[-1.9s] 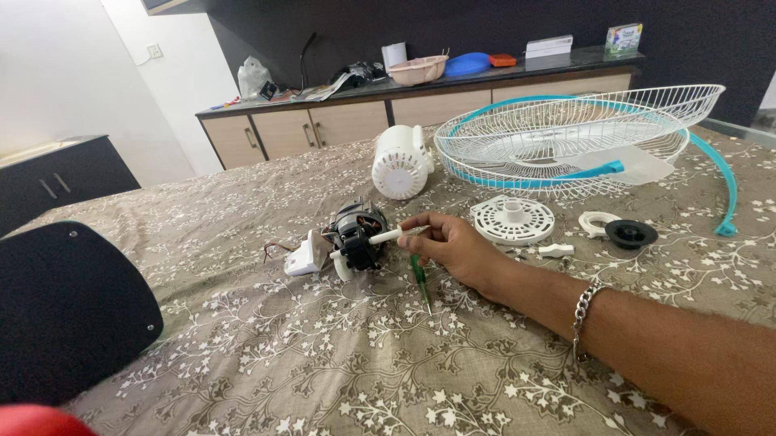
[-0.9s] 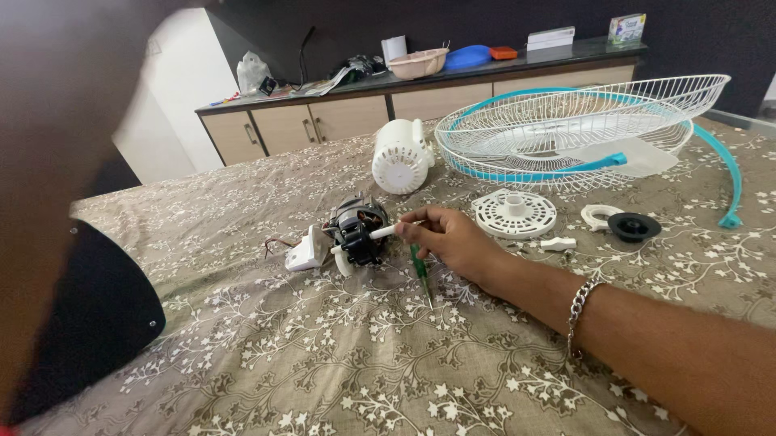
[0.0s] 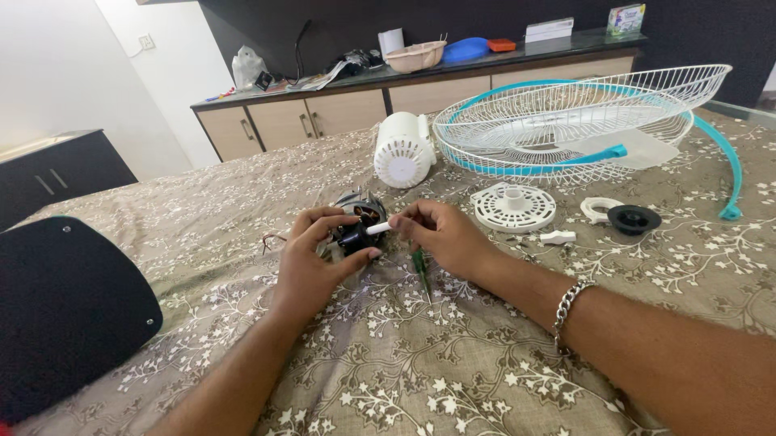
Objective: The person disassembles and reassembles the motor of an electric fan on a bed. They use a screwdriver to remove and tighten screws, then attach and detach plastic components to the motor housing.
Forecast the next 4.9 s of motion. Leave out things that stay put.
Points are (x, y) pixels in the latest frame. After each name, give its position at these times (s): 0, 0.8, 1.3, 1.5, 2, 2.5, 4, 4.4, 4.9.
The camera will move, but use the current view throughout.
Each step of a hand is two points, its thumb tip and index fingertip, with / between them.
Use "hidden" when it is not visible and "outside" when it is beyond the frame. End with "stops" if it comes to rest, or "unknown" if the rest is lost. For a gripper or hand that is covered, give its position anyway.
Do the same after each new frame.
left hand: (373, 258)/(354, 223) (374, 265)/(355, 222) (372, 263)/(354, 222) (373, 264)/(355, 221) (348, 246)/(338, 226) (329, 247)/(328, 231) (332, 242)/(319, 235) (331, 246)/(318, 241) (333, 246)/(320, 242)
right hand: (394, 223)/(396, 228) (397, 227)/(392, 221) (398, 226)/(389, 219) (398, 226)/(389, 218) (394, 230)/(386, 221) (397, 233)/(385, 215) (395, 232)/(388, 215) (394, 227)/(386, 226) (385, 234)/(377, 221)

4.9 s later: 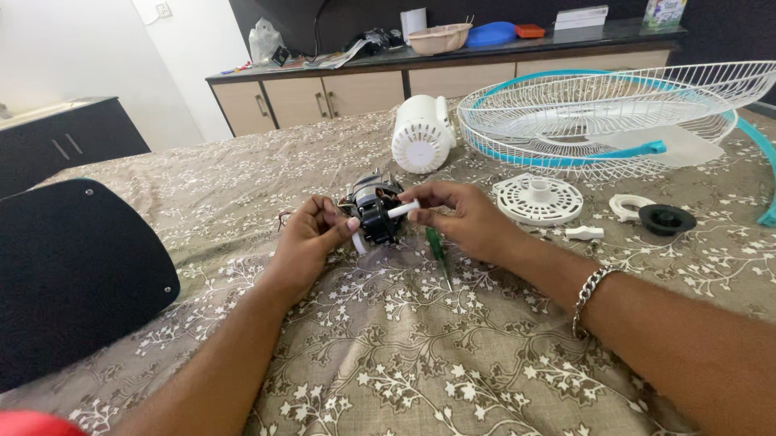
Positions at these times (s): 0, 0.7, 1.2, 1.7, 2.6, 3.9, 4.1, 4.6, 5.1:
green-handled screwdriver: (438, 252) (438, 252) (438, 252) (438, 252) (432, 206) (433, 197) (434, 203) (461, 189) (486, 195)
left hand: (352, 224)/(339, 219) (354, 223)/(339, 218) (349, 223)/(337, 219) (353, 219)/(339, 213) (398, 236)/(386, 170) (334, 206)/(308, 213) (342, 220)/(315, 213) (342, 201)/(308, 204) (329, 214)/(313, 194)
right hand: (409, 215)/(400, 200) (416, 212)/(410, 205) (418, 213)/(407, 199) (417, 214)/(405, 197) (425, 221)/(432, 211) (417, 202)/(422, 216) (412, 208)/(416, 217) (439, 178)/(433, 182) (474, 196)/(478, 152)

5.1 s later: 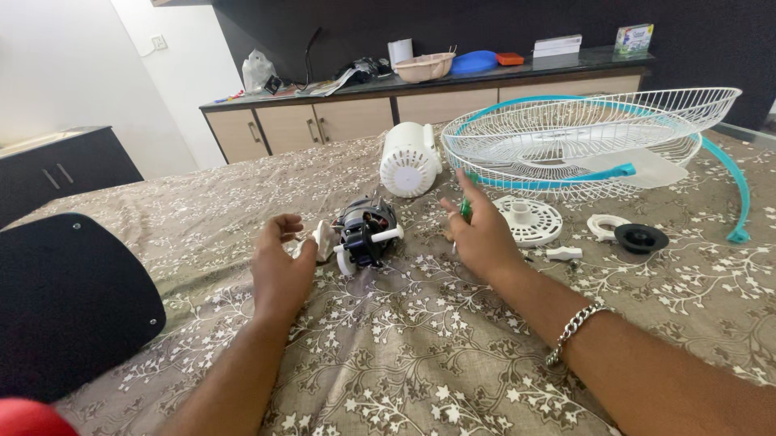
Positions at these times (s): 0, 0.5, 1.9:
green-handled screwdriver: (463, 218) (428, 249) (428, 249)
left hand: (314, 240)/(298, 221) (308, 227)/(297, 231) (358, 256)/(314, 212)
right hand: (454, 218)/(456, 176) (429, 224)/(424, 211) (460, 237)/(454, 226)

